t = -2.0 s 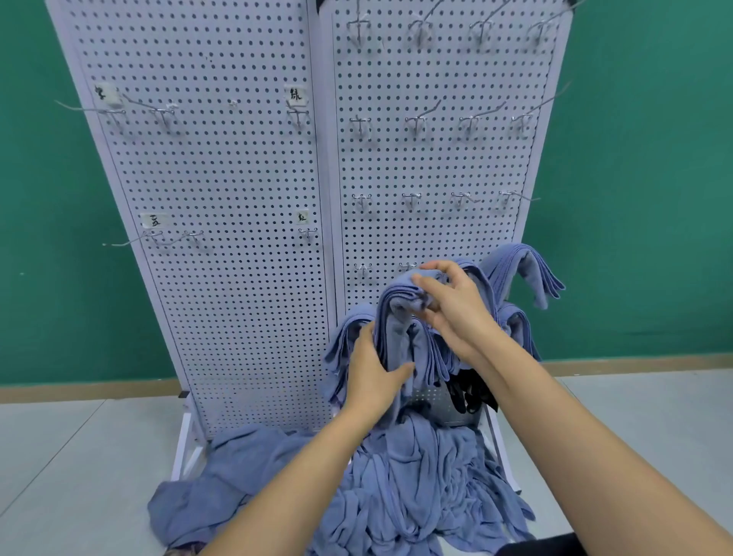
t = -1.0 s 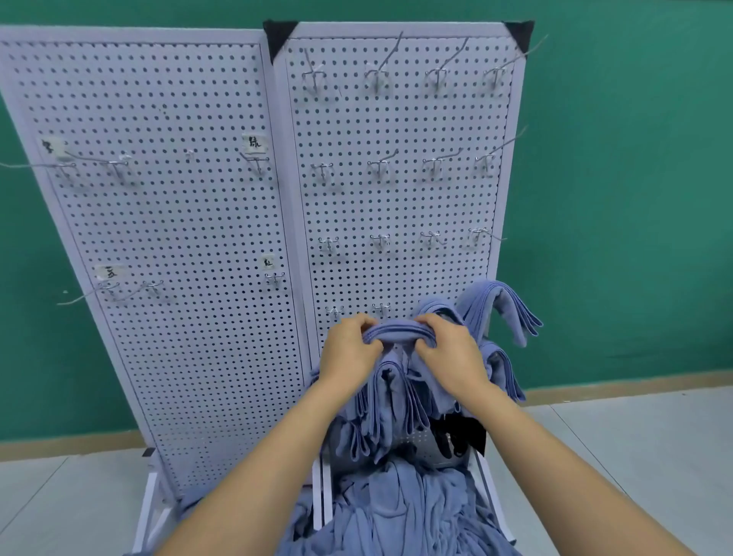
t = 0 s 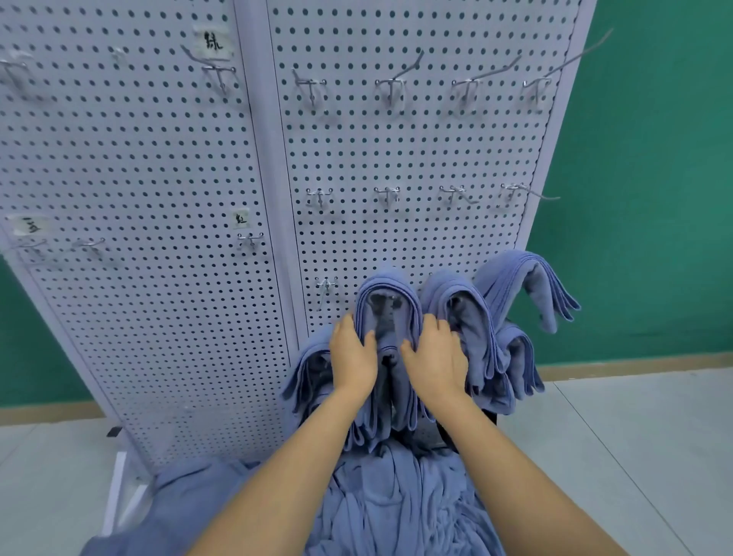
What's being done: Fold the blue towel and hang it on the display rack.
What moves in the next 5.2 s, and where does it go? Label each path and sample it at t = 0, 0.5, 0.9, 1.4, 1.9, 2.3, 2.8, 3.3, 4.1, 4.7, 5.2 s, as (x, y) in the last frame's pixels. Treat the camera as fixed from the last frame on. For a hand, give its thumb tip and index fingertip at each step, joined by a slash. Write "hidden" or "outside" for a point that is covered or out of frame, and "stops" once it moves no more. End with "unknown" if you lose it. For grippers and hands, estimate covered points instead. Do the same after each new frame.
blue towel: hidden hidden (393, 516) (407, 501) (402, 505) (388, 537) (316, 547) (331, 549) outside (301, 484) (296, 506)
left hand: (369, 326)/(360, 322) (364, 359)/(357, 342) (356, 496)/(361, 493) (393, 475)/(397, 472) (386, 489)/(391, 475) (376, 489)/(377, 489) (326, 398)/(320, 409) (327, 435)/(344, 435) (363, 541)/(364, 505) (277, 389)/(315, 387) (262, 383)/(278, 402)
right hand: (405, 336)/(420, 326) (412, 365)/(416, 348) (422, 491)/(419, 484) (419, 488)/(421, 482) (404, 489)/(412, 488) (386, 475)/(392, 491) (385, 434)/(412, 447) (373, 403)/(380, 418) (348, 422)/(326, 410) (370, 401)/(364, 428) (388, 368)/(395, 416)

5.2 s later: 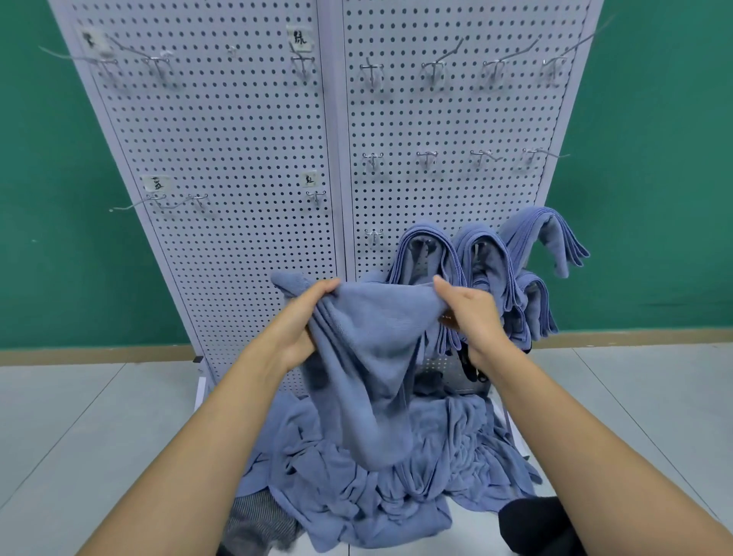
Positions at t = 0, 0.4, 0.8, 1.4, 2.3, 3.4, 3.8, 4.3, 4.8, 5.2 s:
blue towel: (369, 355) (385, 354) (388, 358) (396, 363) (384, 372) (383, 384) (386, 386) (377, 375) (403, 382) (411, 383)
left hand: (343, 279)/(354, 292) (280, 288)/(288, 302) (309, 305)/(323, 317) (302, 307)/(302, 307) (292, 302)/(291, 288) (339, 296)/(339, 298) (382, 300)/(387, 301) (374, 294)/(383, 297) (360, 300)/(373, 299) (380, 300)/(387, 302)
right hand: (430, 275)/(434, 314) (471, 269)/(468, 282) (472, 274)/(458, 274) (482, 281)/(469, 287) (475, 300)/(473, 287) (430, 300)/(432, 297) (394, 301)/(394, 298) (418, 303)/(418, 276) (394, 317)/(411, 321) (407, 308)/(425, 322)

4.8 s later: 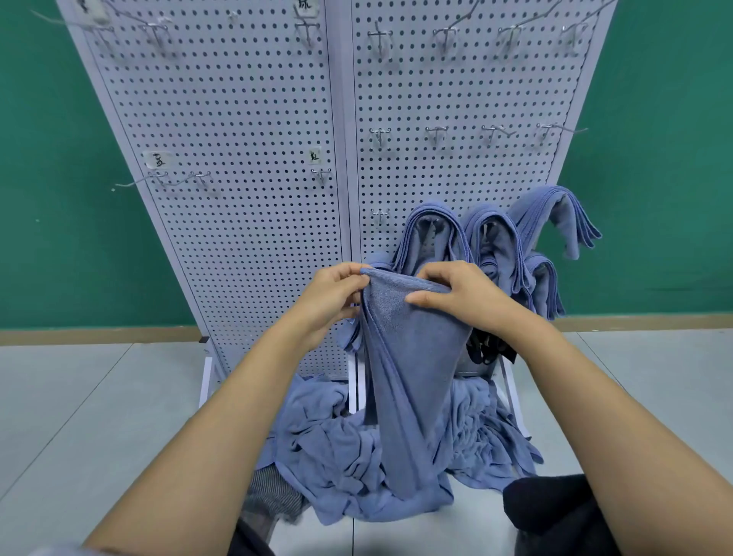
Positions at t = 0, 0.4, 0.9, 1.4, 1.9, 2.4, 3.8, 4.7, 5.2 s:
blue towel: (410, 361) (418, 362) (402, 363) (374, 226) (379, 329) (356, 342) (430, 248) (376, 240) (390, 241)
left hand: (366, 279)/(380, 278) (387, 280)/(394, 282) (359, 301)/(357, 297) (331, 306)/(352, 333) (288, 310)/(294, 323) (255, 319)/(266, 329) (347, 274)/(346, 261) (357, 223)/(357, 217) (364, 249)/(376, 232)
right hand: (401, 297)/(419, 300) (415, 287)/(433, 301) (400, 274)/(412, 291) (408, 105)/(417, 125) (477, 289)/(461, 304) (451, 324)/(445, 330) (449, 151)/(447, 142) (415, 239)/(409, 218) (411, 230)/(403, 220)

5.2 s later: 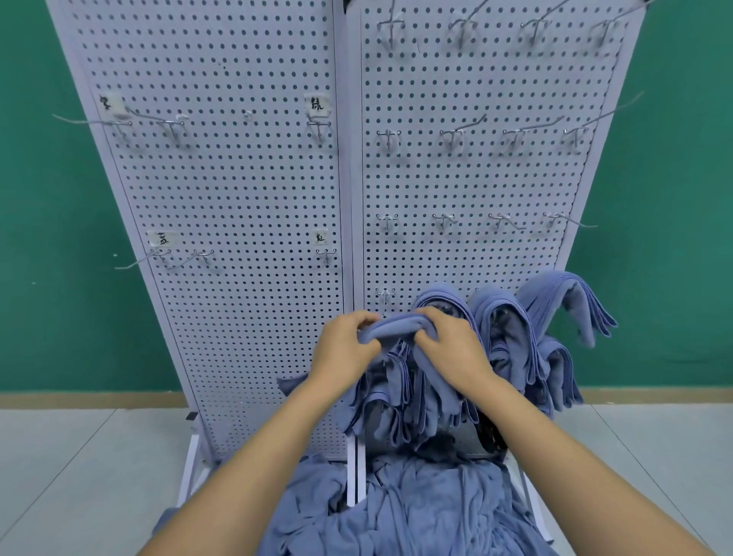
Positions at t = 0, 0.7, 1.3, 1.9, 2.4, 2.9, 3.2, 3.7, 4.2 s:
blue towel: (396, 328) (384, 304) stops
blue towel: hidden hidden hidden (408, 544) (408, 544) (424, 515) (426, 493) (461, 491) (443, 518)
left hand: (370, 344)/(383, 325) (369, 324)/(372, 295) (366, 341)/(365, 317) (354, 452)/(348, 444) (392, 554)/(410, 546) (404, 534)/(411, 533) (406, 494)/(410, 491) (444, 428)/(420, 437) (411, 379)/(421, 385)
right hand: (420, 325)/(411, 311) (406, 312)/(403, 294) (410, 346)/(414, 332) (428, 452)/(427, 441) outside outside (435, 515)/(441, 524) (464, 388)/(462, 392) (425, 335)/(416, 318)

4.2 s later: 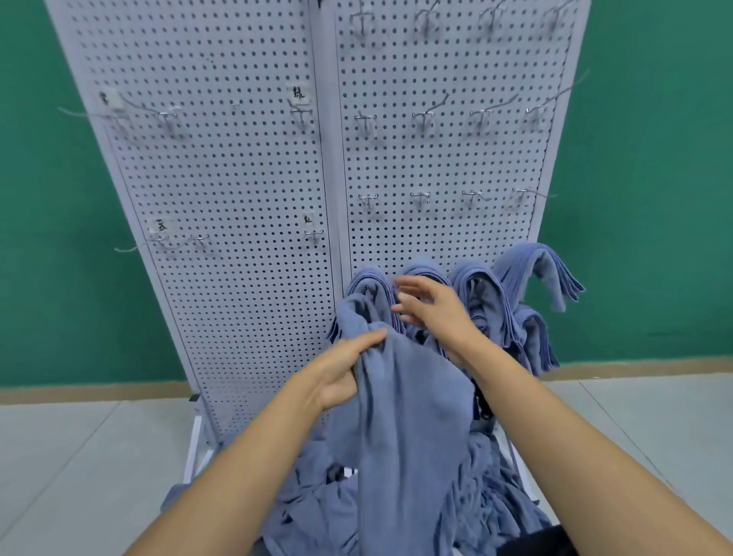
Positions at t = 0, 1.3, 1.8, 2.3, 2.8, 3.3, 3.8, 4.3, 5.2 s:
blue towel: (403, 418) (373, 386) (373, 402) (377, 399) (374, 409) (378, 412) (378, 403) (373, 390) (392, 389)
left hand: (390, 335)/(400, 343) (294, 323)/(305, 332) (297, 332)/(293, 326) (295, 340)/(297, 326) (288, 345)/(289, 347) (315, 330)/(314, 333) (376, 328)/(379, 324) (370, 325)/(378, 323) (366, 331)/(363, 324)
right hand: (401, 296)/(393, 283) (460, 308)/(448, 318) (470, 322)/(473, 319) (466, 331)/(465, 318) (470, 335)/(474, 338) (446, 321)/(447, 325) (387, 331)/(387, 326) (403, 334)/(404, 305) (407, 318)/(415, 330)

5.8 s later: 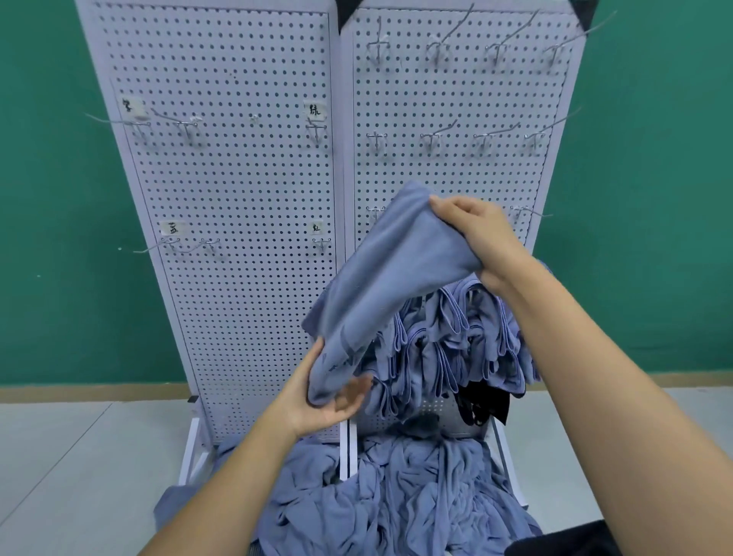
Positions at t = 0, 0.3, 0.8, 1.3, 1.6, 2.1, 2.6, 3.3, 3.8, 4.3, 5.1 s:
blue towel: (378, 281) (387, 344) (368, 379) (366, 353) (375, 356) (405, 334) (454, 292) (501, 259) (573, 210) (543, 207) (536, 213)
left hand: (332, 341)/(357, 371) (310, 350)/(320, 354) (296, 361)/(299, 367) (277, 337)/(282, 337) (298, 324)/(287, 351) (325, 377)/(326, 361) (487, 311)/(436, 279) (488, 244)/(481, 237) (548, 224)/(558, 207) (520, 215)/(528, 195) (518, 248)/(503, 231)
right hand: (428, 199)/(427, 216) (466, 299)/(456, 310) (443, 365)/(436, 369) (456, 348)/(455, 345) (469, 336)/(462, 348) (470, 280)/(466, 275) (475, 222)/(477, 224) (533, 260)/(533, 231) (587, 218)/(581, 200) (557, 218)/(551, 203) (555, 252)/(557, 237)

